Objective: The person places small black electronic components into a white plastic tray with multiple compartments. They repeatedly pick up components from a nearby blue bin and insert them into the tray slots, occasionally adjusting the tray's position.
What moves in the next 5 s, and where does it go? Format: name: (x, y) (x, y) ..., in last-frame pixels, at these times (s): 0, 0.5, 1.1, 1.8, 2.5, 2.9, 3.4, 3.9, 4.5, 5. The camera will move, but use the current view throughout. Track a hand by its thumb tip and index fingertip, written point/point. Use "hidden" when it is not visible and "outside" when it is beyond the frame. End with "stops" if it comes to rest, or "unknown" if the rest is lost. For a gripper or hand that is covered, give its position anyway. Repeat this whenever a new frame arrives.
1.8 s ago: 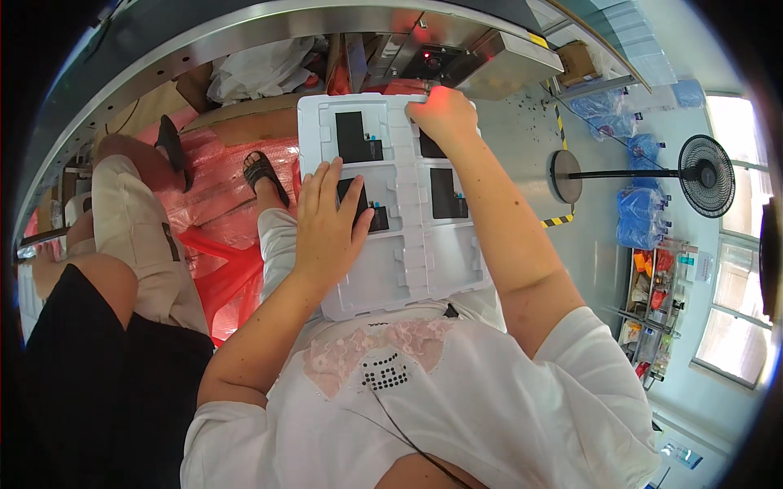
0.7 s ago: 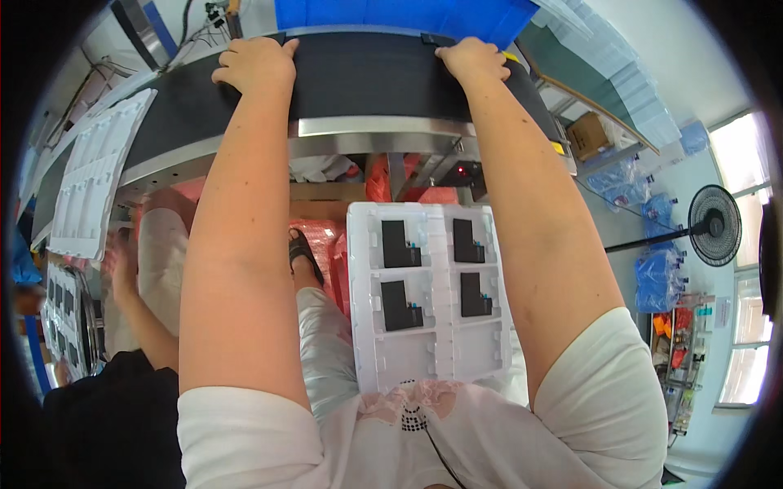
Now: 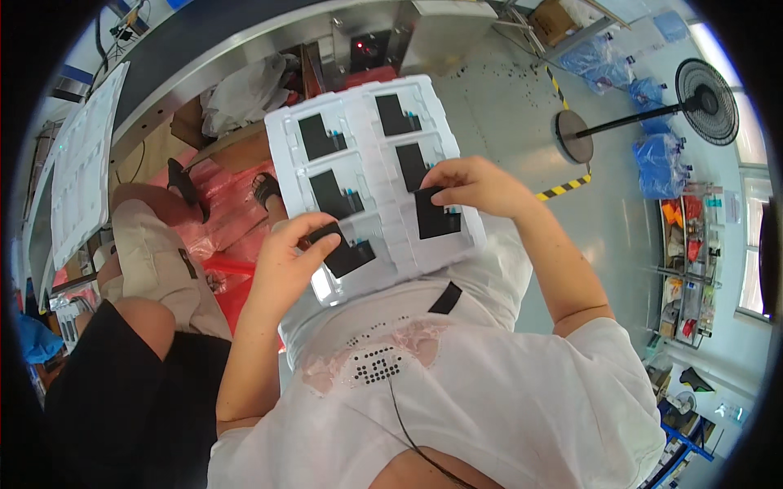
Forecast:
white plastic compartment tray: (373, 186) (373, 186) (373, 186) (400, 184) hidden hidden hidden hidden hidden hidden
white plastic compartment tray: (86, 165) (86, 165) (148, 96) (259, 190) (378, 183) stops
flat black electronic component: (344, 251) (360, 260) (361, 268) (361, 268) hidden hidden hidden hidden hidden hidden
flat black electronic component: hidden hidden hidden hidden hidden (64, 143) (64, 143) (112, 75) (171, 23) (218, 19)
flat black electronic component: hidden hidden hidden hidden (80, 92) (80, 92) (80, 92) (186, 8) outside (379, 37)
left hand: (330, 240)/(329, 218) (350, 251)/(339, 228) (122, 155)/(147, 134) (164, 272)/(172, 251) (295, 204)/(294, 192) (301, 218)/(295, 201) (224, 149)/(209, 130) (135, 38)/(107, 56) (174, 25)/(153, 39) (207, 11)/(205, 4)
right hand: (439, 205)/(426, 186) (434, 259)/(432, 237) (454, 250)/(457, 238) (467, 209)/(464, 204) (443, 170)/(442, 151) (455, 178)/(457, 167) outside outside outside (414, 27)/(405, 18)

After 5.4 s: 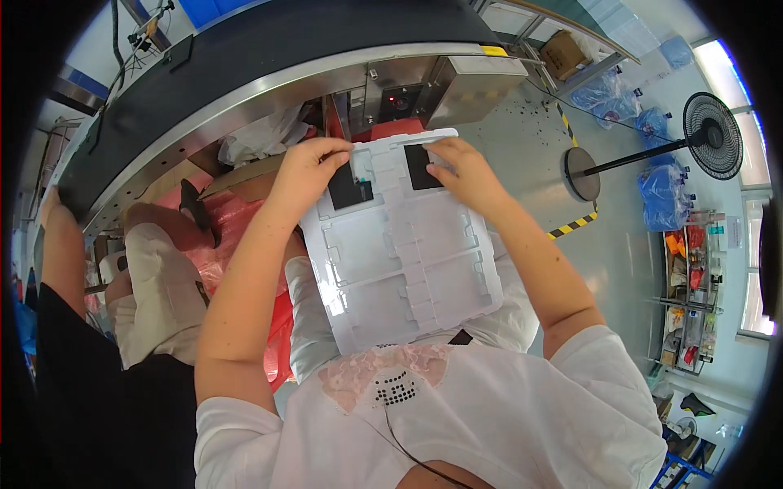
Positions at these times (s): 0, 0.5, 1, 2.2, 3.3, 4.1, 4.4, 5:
white plastic compartment tray: hidden hidden hidden (92, 204) (92, 204) (92, 204) (92, 204) (185, 132)
flat black electronic component: (95, 134) (95, 134) (164, 59) (373, 257) (360, 254) stops
flat black electronic component: (180, 54) (180, 54) hidden (443, 226) stops
flat black electronic component: hidden hidden hidden (103, 133) (176, 55) (378, 316) stops
flat black electronic component: hidden hidden hidden (174, 66) hidden (460, 290) (446, 283) (450, 283)
left hand: (344, 157)/(347, 149) (334, 176)/(332, 154) (169, 56)/(143, 72) (377, 248)/(364, 214) (180, 59)/(155, 71) (361, 303)/(359, 285) (363, 300)/(346, 278) (172, 204)/(185, 180)
right hand: (434, 167)/(428, 149) (405, 107)/(401, 90) outside (438, 265)/(444, 236) outside (464, 278)/(461, 268) (453, 310)/(452, 291) (479, 299)/(493, 278)

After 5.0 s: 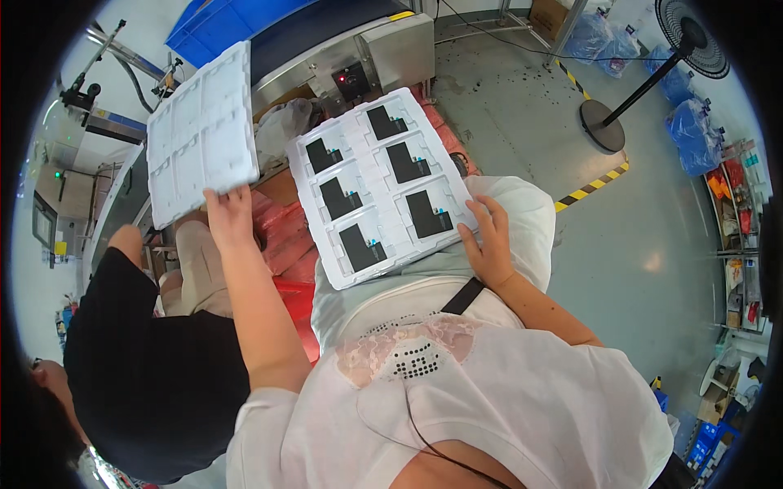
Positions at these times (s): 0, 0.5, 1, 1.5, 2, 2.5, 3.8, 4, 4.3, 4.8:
white plastic compartment tray: (202, 134) (371, 198) (378, 186) (382, 193) (363, 189) (375, 191) stops
flat black electronic component: hidden hidden hidden (128, 171) (128, 171) hidden (340, 157) stops
flat black electronic component: hidden hidden (148, 133) (148, 133) (148, 133) (203, 69) (377, 130) (382, 133) stops
left hand: (203, 189)/(212, 175) (298, 250)/(305, 240) (319, 231)/(323, 222) (333, 254)/(334, 244) (333, 253)/(325, 240) (184, 90)/(169, 102) (346, 159)/(338, 143) (347, 158)/(339, 144) (348, 157)/(339, 144) (213, 112)/(212, 106)
right hand: (463, 227)/(469, 201) (444, 161)/(452, 146) (441, 153)/(450, 164) (453, 171)/(473, 182) (278, 47)/(291, 42) (245, 45)/(256, 34) (381, 128)/(399, 120) (379, 121)/(395, 116) (372, 120)/(394, 112) (301, 30)/(322, 20)

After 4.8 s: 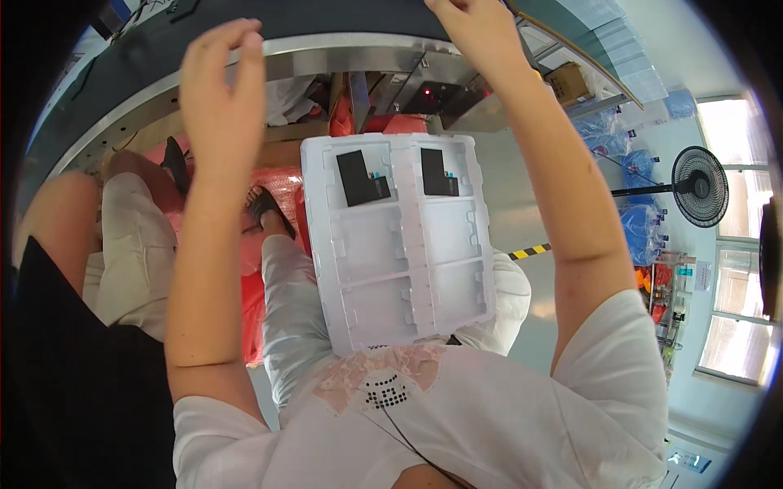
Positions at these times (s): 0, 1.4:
flat black electronic component: (184, 9) (390, 206)
left hand: (258, 38)/(257, 25) (362, 166)/(366, 148)
right hand: (430, 3)/(451, 8) (450, 259)/(449, 241)

